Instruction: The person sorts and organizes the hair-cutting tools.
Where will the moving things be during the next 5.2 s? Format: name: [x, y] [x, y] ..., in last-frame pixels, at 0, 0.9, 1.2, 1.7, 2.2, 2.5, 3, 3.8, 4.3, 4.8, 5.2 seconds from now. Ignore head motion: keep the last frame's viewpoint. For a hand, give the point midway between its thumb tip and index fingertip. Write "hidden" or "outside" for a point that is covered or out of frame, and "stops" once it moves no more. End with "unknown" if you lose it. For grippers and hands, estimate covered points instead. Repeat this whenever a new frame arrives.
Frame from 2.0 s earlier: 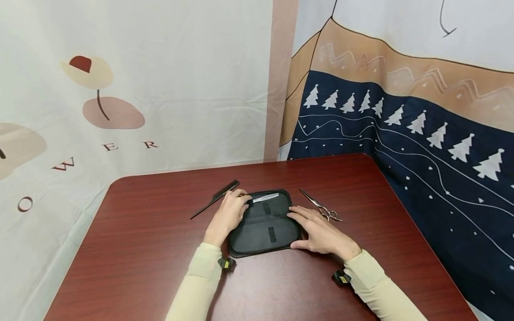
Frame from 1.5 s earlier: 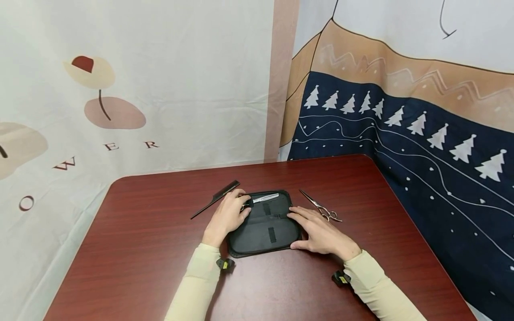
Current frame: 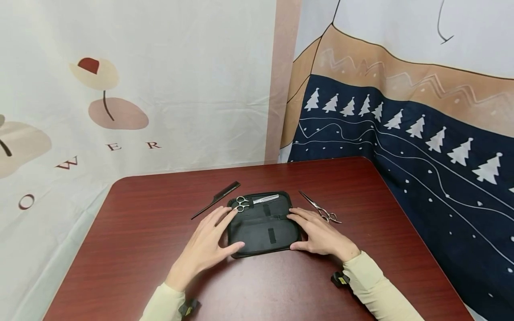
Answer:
left hand: [232, 228] [229, 243] stops

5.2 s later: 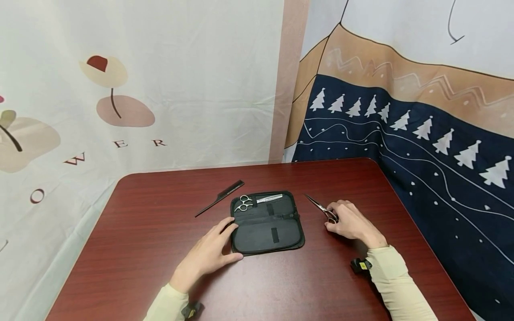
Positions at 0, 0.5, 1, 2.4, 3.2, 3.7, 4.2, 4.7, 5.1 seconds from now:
silver straight-blade hair scissors: [324, 210] [326, 209] [325, 206] [297, 204] [290, 212] [288, 214] [287, 218] [286, 221] [285, 223]
right hand: [321, 218] [324, 218] [322, 213] [301, 214] [295, 221] [293, 224] [291, 227] [290, 229] [289, 231]

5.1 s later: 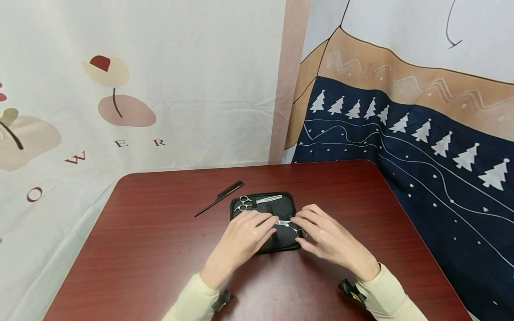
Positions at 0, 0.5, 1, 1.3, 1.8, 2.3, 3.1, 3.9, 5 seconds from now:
silver straight-blade hair scissors: [284, 223] [283, 225] [282, 225] [282, 224] [282, 225] [283, 227] [277, 222] [273, 219] [272, 229]
left hand: [269, 225] [268, 226] [267, 225] [266, 223] [265, 223] [266, 224] [253, 221] [256, 221] [261, 232]
right hand: [288, 231] [287, 233] [286, 233] [285, 233] [285, 234] [285, 233] [282, 227] [284, 220] [278, 227]

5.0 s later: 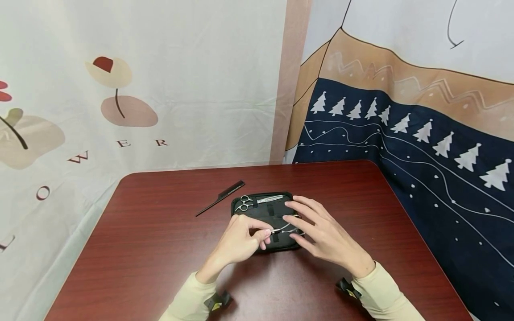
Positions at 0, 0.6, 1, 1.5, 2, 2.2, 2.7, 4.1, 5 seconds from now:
silver straight-blade hair scissors: [275, 231] [277, 232] [277, 234] [278, 234] [279, 232] [279, 232] [279, 231] [287, 219] [295, 214]
left hand: [264, 234] [265, 237] [266, 238] [266, 239] [269, 237] [272, 234] [270, 229] [244, 231] [235, 236]
right hand: [281, 229] [281, 231] [283, 233] [283, 232] [285, 230] [284, 230] [285, 229] [295, 219] [301, 214]

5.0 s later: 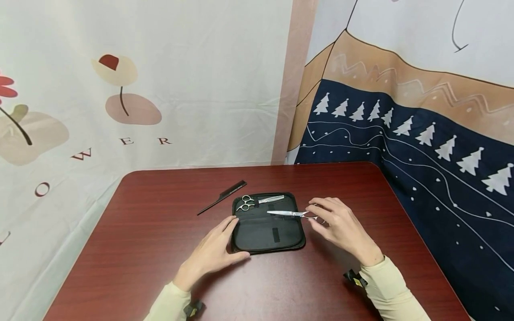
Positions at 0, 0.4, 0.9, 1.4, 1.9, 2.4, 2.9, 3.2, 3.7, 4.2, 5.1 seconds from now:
silver straight-blade hair scissors: [296, 214] [296, 214] [300, 212] [306, 208] [304, 204] [302, 206] [298, 207] [296, 208] [284, 208] [281, 208] [274, 210]
right hand: [303, 215] [303, 215] [307, 214] [311, 211] [308, 206] [304, 207] [299, 208] [295, 209] [288, 209] [285, 208] [278, 208]

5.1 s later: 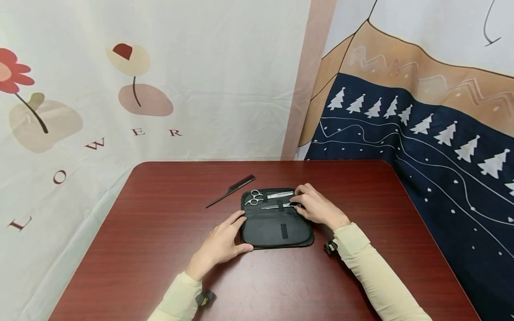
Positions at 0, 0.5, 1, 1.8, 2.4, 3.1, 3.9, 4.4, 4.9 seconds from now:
silver straight-blade hair scissors: [284, 206] [279, 206] [276, 207] stops
left hand: [242, 233] [242, 233] [243, 233] [242, 233] [243, 233] [242, 234] [242, 234] [243, 232] [238, 214]
right hand: [287, 204] [282, 205] [279, 206] [276, 205] [284, 209] [298, 226] stops

